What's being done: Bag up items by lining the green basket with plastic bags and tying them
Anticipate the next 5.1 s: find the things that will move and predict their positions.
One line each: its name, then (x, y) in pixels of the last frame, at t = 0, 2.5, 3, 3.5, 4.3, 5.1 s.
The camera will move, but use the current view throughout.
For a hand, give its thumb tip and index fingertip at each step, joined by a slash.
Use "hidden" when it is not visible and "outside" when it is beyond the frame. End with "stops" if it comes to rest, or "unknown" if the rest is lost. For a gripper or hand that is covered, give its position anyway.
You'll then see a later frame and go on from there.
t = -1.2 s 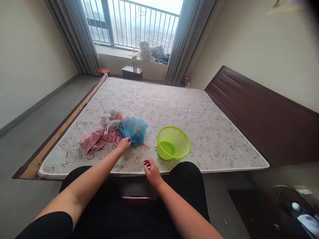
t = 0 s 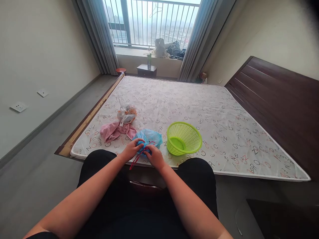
blue drawstring plastic bag: (149, 141) (133, 155) (132, 152) (139, 153) (147, 142) (146, 142)
stuffed orange and white plastic bundle: hidden hidden hidden (134, 121) (160, 122) (160, 122)
right hand: (145, 150)/(144, 148) (156, 141)/(158, 138) (162, 144)/(162, 143) (159, 146)/(158, 143) (149, 147)/(152, 135) (147, 153)/(149, 143)

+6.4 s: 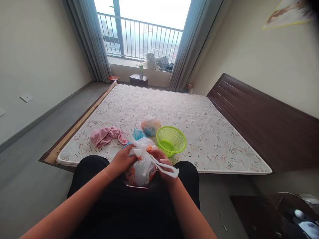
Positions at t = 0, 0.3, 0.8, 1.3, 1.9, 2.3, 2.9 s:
white shopping bag with orange print: (142, 163) (141, 162) (141, 156) (140, 159) (126, 165) (126, 165) (133, 167)
left hand: (139, 156)/(140, 148) (137, 159)/(140, 153) (132, 152)/(135, 146) (119, 145)/(121, 144) (115, 145)/(116, 151) (102, 143)/(104, 146) (111, 146)/(116, 149)
right hand: (157, 153)/(150, 152) (149, 158)/(149, 148) (156, 149)/(156, 153) (168, 146)/(170, 153) (146, 160)/(147, 152) (165, 148)/(164, 150) (142, 160)/(142, 158)

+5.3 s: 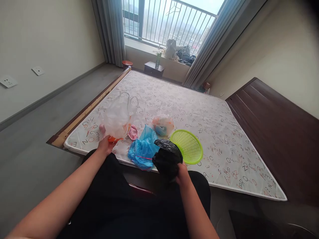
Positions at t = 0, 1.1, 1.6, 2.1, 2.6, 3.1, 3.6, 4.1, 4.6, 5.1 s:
blue drawstring plastic bag: (143, 149) (143, 149) (143, 149) (147, 153) (147, 155) (160, 163) (184, 201) (194, 222) (220, 184) (228, 162)
white shopping bag with orange print: (118, 119) (129, 130) (133, 133) stops
black plastic bag bundle: (167, 159) (153, 123) (154, 126) stops
left hand: (112, 135)/(112, 132) (129, 140)/(127, 138) (130, 142)/(125, 144) (133, 151)/(125, 155) (133, 158)/(128, 158) (146, 162)/(148, 150) (147, 161)/(153, 159) (165, 174)/(168, 166) (166, 141)/(169, 143) (189, 126)/(189, 122)
right hand: (172, 159)/(172, 152) (151, 136)/(151, 130) (155, 161)/(156, 156) (149, 162)/(149, 156) (150, 161)/(149, 160) (160, 162)/(155, 158) (197, 167)/(198, 154) (187, 166)/(184, 166) (238, 159)/(230, 158) (286, 188)/(271, 168)

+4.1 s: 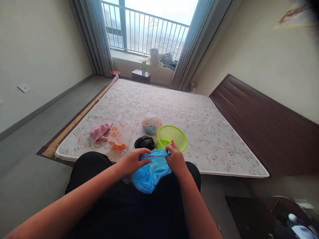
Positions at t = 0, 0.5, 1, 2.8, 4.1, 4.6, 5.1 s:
blue drawstring plastic bag: (151, 171) (170, 149) (173, 133) (161, 149) (156, 159) (154, 152) (150, 155)
green plastic basket: (172, 139) (172, 139) (172, 139) (172, 139) (154, 150) stops
left hand: (148, 161)/(151, 154) (149, 134)/(152, 136) (164, 117)/(165, 115) (154, 148)/(156, 147) (156, 149)/(156, 146) (141, 137)/(141, 139) (136, 146)/(134, 149)
right hand: (168, 152)/(166, 153) (202, 137)/(199, 138) (229, 148)/(225, 139) (179, 150)/(177, 149) (167, 152)/(165, 152) (173, 154)/(171, 156) (170, 154)/(170, 151)

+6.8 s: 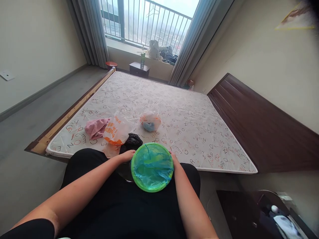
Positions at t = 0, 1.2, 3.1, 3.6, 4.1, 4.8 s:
blue drawstring plastic bag: (152, 167) (152, 166) (151, 155) (151, 155) (151, 155) (150, 151)
green plastic basket: (152, 167) (152, 167) (152, 154) (152, 154) (152, 154) (151, 150)
stuffed orange and white plastic bundle: (150, 121) (150, 121) hidden (168, 123) (161, 135) (151, 152)
left hand: (142, 156)/(139, 156) (158, 179)/(156, 173) (97, 147)/(98, 151) (98, 146)/(98, 149) (99, 146)/(99, 148) (101, 146)/(101, 147)
right hand: (167, 147)/(166, 149) (168, 161)/(165, 156) unknown

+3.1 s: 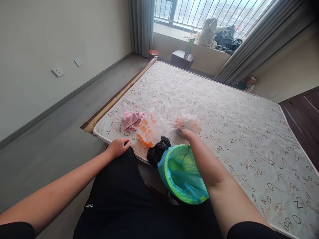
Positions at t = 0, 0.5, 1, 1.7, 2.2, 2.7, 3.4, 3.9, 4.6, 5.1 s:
blue drawstring plastic bag: (183, 174) (183, 174) (183, 174) (185, 169) (181, 161) (177, 164) (195, 169) (182, 179) (184, 169) (180, 160)
green plastic basket: (185, 174) (185, 174) (185, 174) (187, 168) (182, 160) (179, 166) (186, 163) (175, 174) (181, 166) (176, 157)
stuffed orange and white plastic bundle: hidden (227, 147) (212, 160) (191, 177) (191, 177) (188, 175) (205, 175) (193, 187) (193, 177) (187, 167)
left hand: (130, 142)/(129, 145) (131, 142)/(130, 144) (131, 142)/(131, 143) (133, 142)/(133, 143) (161, 153)/(158, 153) unknown

